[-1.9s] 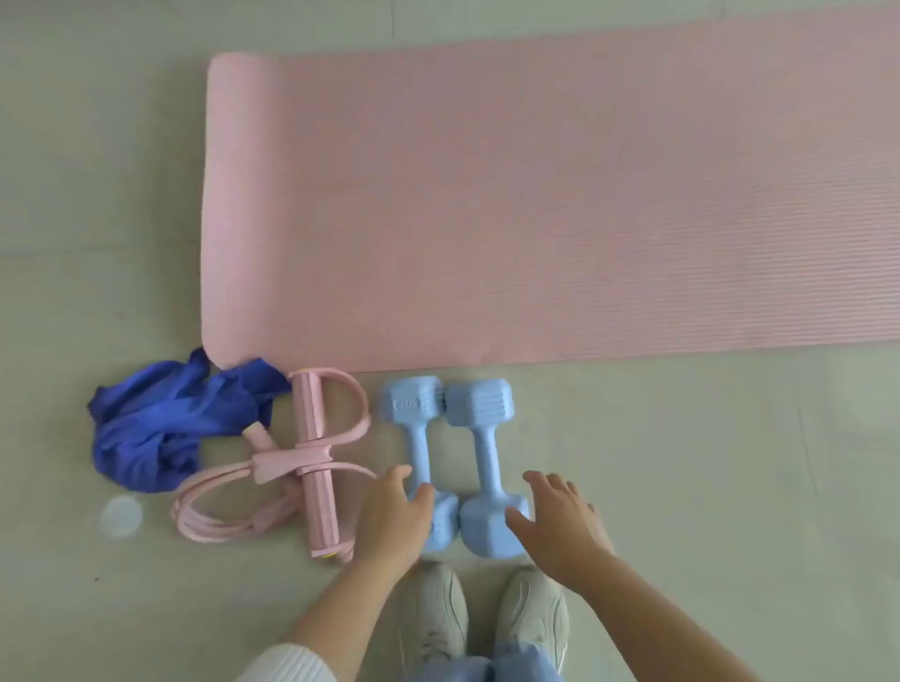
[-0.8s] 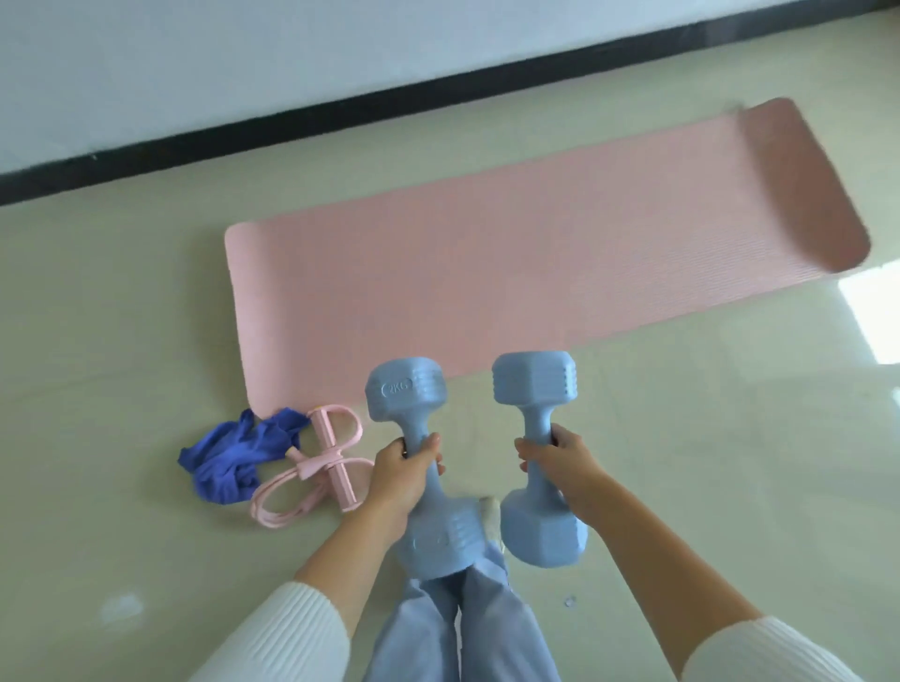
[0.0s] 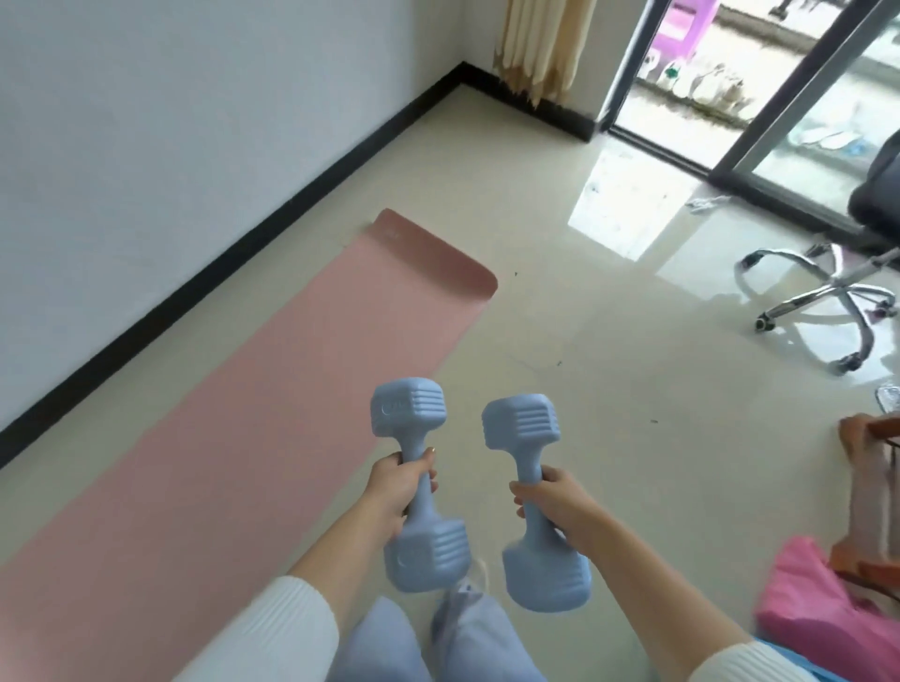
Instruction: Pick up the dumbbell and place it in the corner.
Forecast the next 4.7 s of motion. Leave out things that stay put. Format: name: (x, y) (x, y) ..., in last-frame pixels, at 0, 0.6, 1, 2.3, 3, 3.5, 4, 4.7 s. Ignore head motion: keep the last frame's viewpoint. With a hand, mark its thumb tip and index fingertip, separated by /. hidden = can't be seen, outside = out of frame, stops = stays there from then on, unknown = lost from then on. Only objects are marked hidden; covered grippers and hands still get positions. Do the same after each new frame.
light blue dumbbell: (419, 482) (543, 185) (600, 88) (553, 138) (552, 141) (552, 142) (544, 142) (550, 130)
light blue dumbbell: (532, 495) (623, 206) (664, 97) (578, 148) (571, 148) (572, 146) (565, 143) (567, 140)
left hand: (434, 452)/(433, 464) (559, 168)/(555, 176) (612, 77)/(611, 80) (560, 135)/(557, 140) (559, 137)/(558, 141) (555, 139)/(549, 142) (549, 139)/(541, 142) (571, 26)/(565, 30)
right hand: (513, 492)/(515, 492) (610, 201)/(610, 208) (654, 94)/(653, 101) (573, 145)/(573, 149) (568, 146)/(568, 148) (569, 144)/(569, 148) (563, 140)/(564, 145) (594, 32)/(592, 38)

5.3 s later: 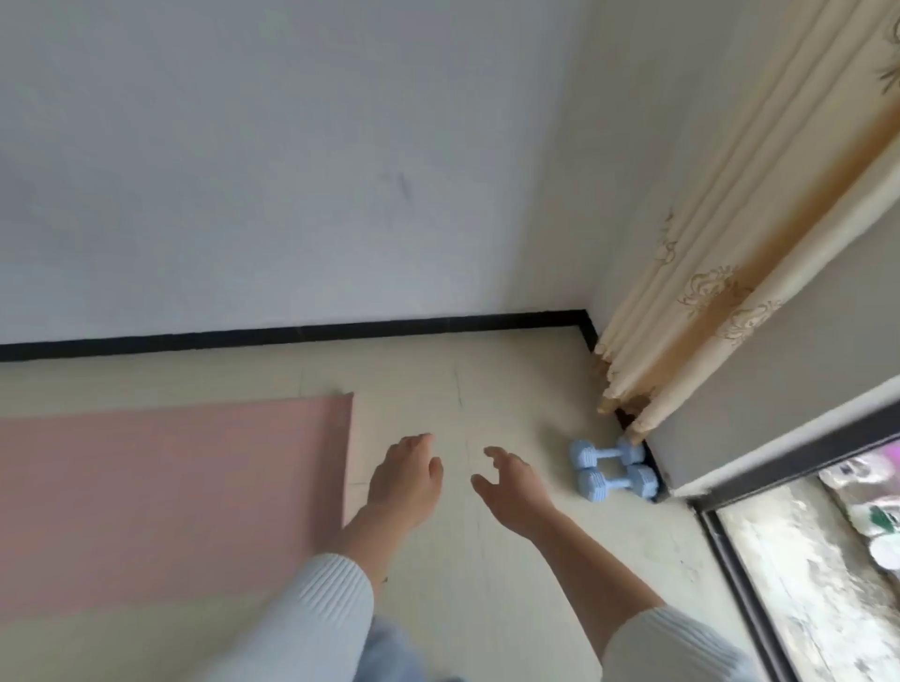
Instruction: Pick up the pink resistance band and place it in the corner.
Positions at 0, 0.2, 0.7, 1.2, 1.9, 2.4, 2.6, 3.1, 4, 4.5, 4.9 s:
left hand: (433, 454)/(430, 436) (274, 501)/(271, 474) outside outside outside outside outside outside outside outside outside
right hand: (474, 474)/(485, 446) (335, 511)/(351, 471) outside outside outside outside outside outside outside outside outside

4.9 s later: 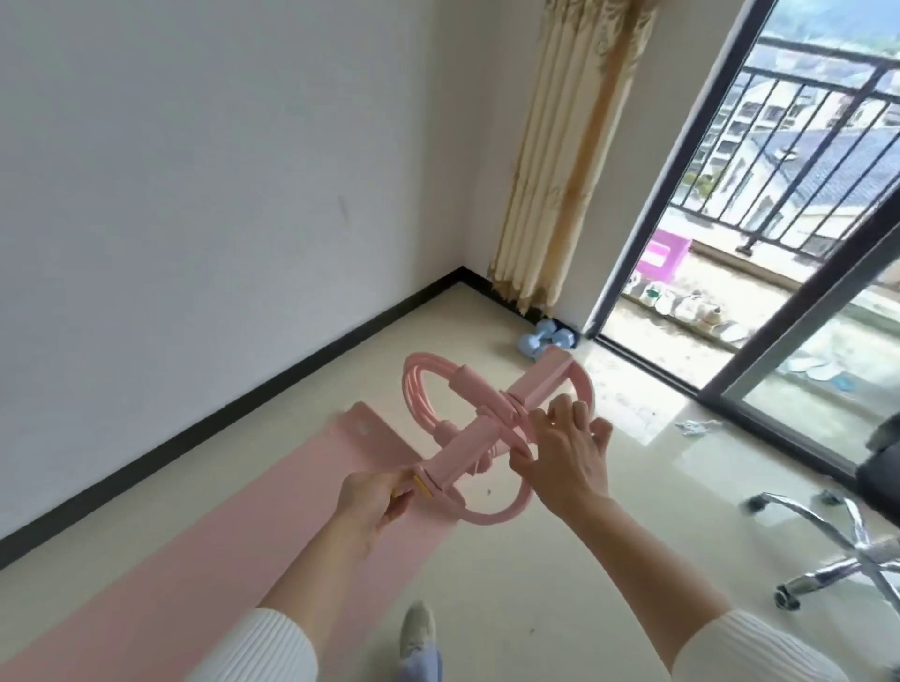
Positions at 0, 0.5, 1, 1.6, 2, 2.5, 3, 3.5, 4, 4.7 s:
pink pedal resistance band: (492, 426) (570, 284) (592, 233) (541, 231) (517, 284) (516, 323) (511, 328) (501, 329) stops
left hand: (421, 475)/(421, 477) (533, 291)/(530, 295) (545, 236)/(542, 238) (506, 220)/(505, 218) (489, 273)/(488, 272) (490, 315)/(492, 314) (479, 325)/(484, 325) (480, 311)/(481, 317) (482, 304)/(476, 312) (458, 208)/(455, 213)
right hand: (516, 453)/(530, 430) (583, 304)/(595, 290) (604, 236)/(616, 234) (543, 233)/(552, 238) (514, 281)/(521, 284) (511, 321)/(518, 321) (506, 323)/(513, 324) (495, 325)/(498, 335) (496, 319)/(502, 327) (475, 214)/(479, 221)

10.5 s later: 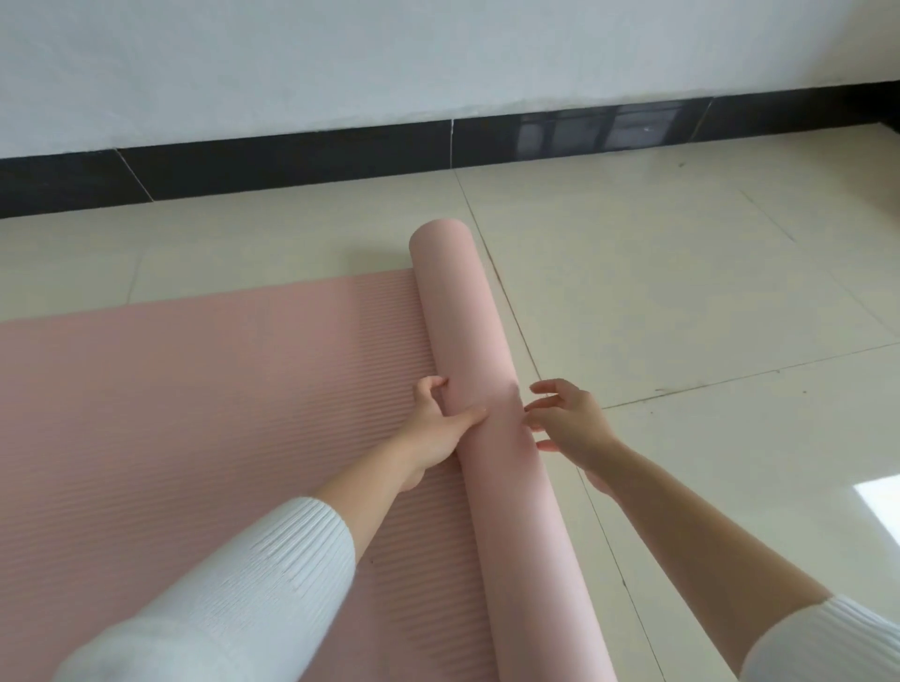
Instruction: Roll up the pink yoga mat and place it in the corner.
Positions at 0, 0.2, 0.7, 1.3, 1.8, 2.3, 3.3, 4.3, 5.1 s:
pink yoga mat: (492, 429) (469, 432) (376, 451) (267, 464) (164, 483) (62, 508) (150, 479) (488, 413) (374, 426)
left hand: (491, 404)/(450, 376) (456, 420)/(423, 390) (328, 447)/(346, 433) (198, 459)/(222, 471) (51, 504)/(62, 489) outside (29, 514)/(47, 494) (464, 435)/(427, 396) (342, 433)/(351, 435)
right hand: (531, 420)/(527, 396) (507, 413)/(495, 399) (377, 368)/(372, 370) (250, 386)/(242, 408) (99, 423)/(101, 433) (64, 471)/(23, 444) (74, 446)/(151, 445) (491, 355)/(516, 375) (390, 347)/(403, 371)

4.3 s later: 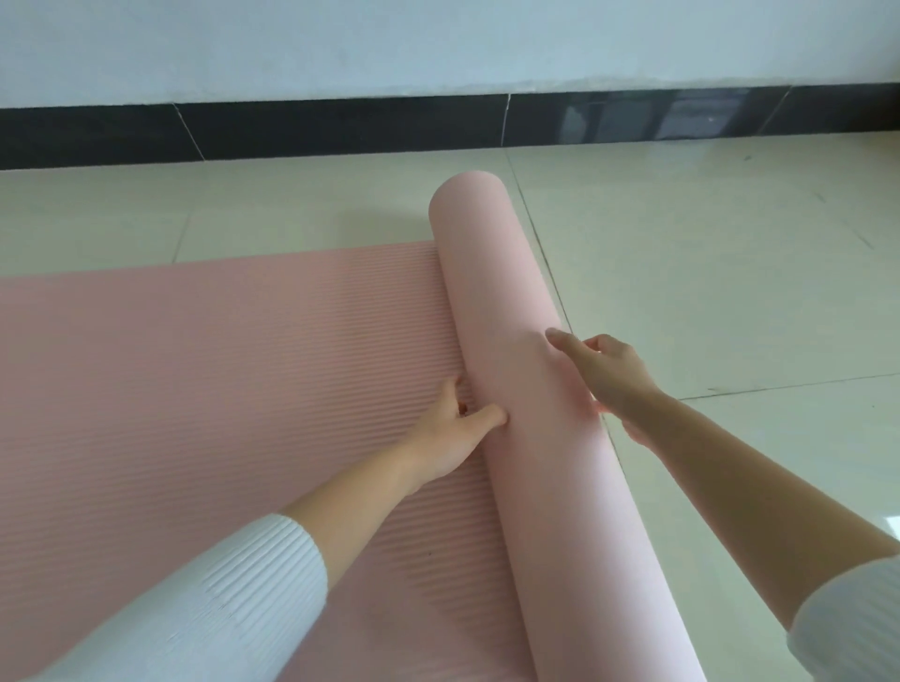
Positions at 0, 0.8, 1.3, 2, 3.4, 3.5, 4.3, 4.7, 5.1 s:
pink yoga mat: (534, 394) (411, 396) (299, 412) (146, 433) outside outside outside (29, 478) (130, 474)
left hand: (511, 413)/(471, 372) (390, 397)/(395, 402) (258, 400)/(253, 434) (87, 421)/(126, 407) outside outside outside outside (41, 443)/(67, 441)
right hand: (546, 332)/(567, 357) (441, 315)/(451, 342) (316, 293)/(320, 304) (136, 341)/(144, 338) outside outside outside (108, 364)/(161, 414) (212, 397)/(217, 460)

